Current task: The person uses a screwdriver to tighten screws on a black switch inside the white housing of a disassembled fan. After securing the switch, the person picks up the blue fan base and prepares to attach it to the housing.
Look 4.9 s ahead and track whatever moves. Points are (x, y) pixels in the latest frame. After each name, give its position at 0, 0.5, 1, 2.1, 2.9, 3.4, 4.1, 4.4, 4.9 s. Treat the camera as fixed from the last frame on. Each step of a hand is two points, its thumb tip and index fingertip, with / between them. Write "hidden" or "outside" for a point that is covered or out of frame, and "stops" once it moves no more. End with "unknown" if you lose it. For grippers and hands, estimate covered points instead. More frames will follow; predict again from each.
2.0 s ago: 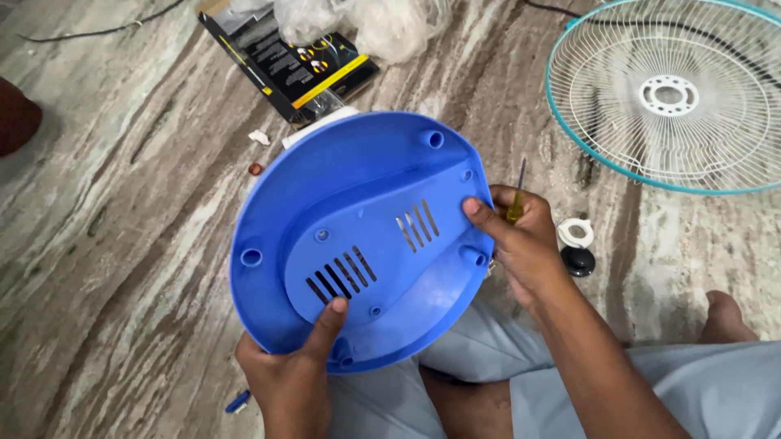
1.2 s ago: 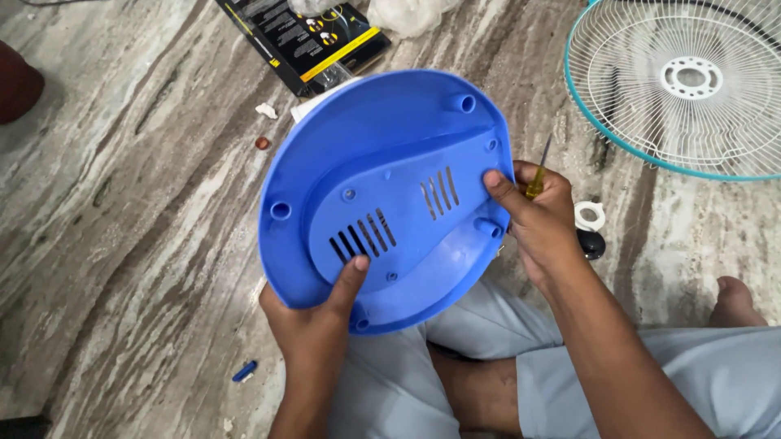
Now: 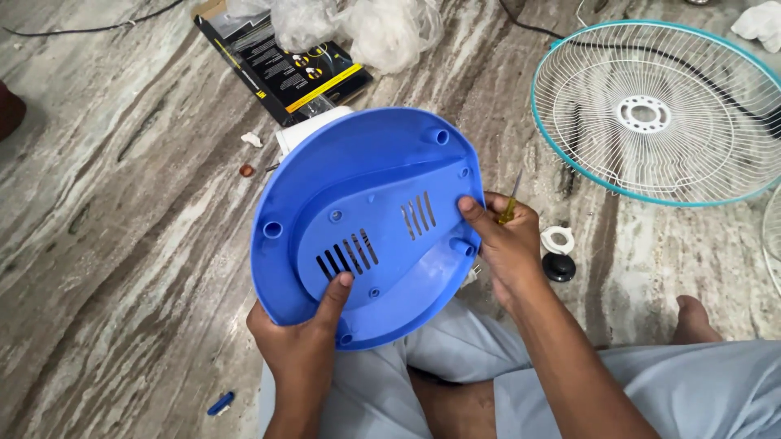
yellow-handled screwdriver: (509, 209) (510, 209) (511, 208) (512, 204) (624, 176) (550, 216) (541, 216) (538, 217) (591, 196)
right hand: (461, 200)/(458, 197) (466, 200)/(463, 197) (468, 199)/(464, 198) (462, 199)/(460, 198) (565, 178)/(565, 169) (533, 231)/(537, 230) (532, 231)/(533, 225) (531, 233)/(528, 228) (546, 206)/(551, 198)

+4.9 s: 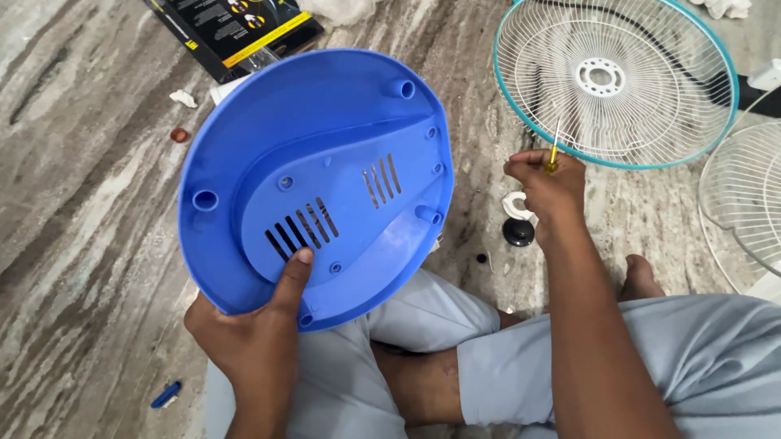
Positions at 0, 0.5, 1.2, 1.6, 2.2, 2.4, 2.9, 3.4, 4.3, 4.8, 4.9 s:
blue plastic fan base: (316, 190) (319, 191) (336, 197) stops
yellow-handled screwdriver: (552, 159) (562, 158) (475, 162) (385, 211) (379, 212) (376, 211) (370, 216) (340, 229) (339, 235) stops
small metal screw: hidden hidden hidden (313, 197) (309, 194) (308, 192) (307, 190) (303, 186) stops
left hand: (304, 254)/(272, 249) (304, 254)/(271, 245) (315, 253)/(291, 255) stops
right hand: (507, 169)/(512, 161) (514, 166)/(518, 154) (399, 170)/(402, 154) (321, 211)/(319, 200) (315, 203)/(314, 192) (312, 204)/(313, 190) (310, 200)/(314, 187) (296, 197)/(313, 186) (300, 200)/(312, 183) stops

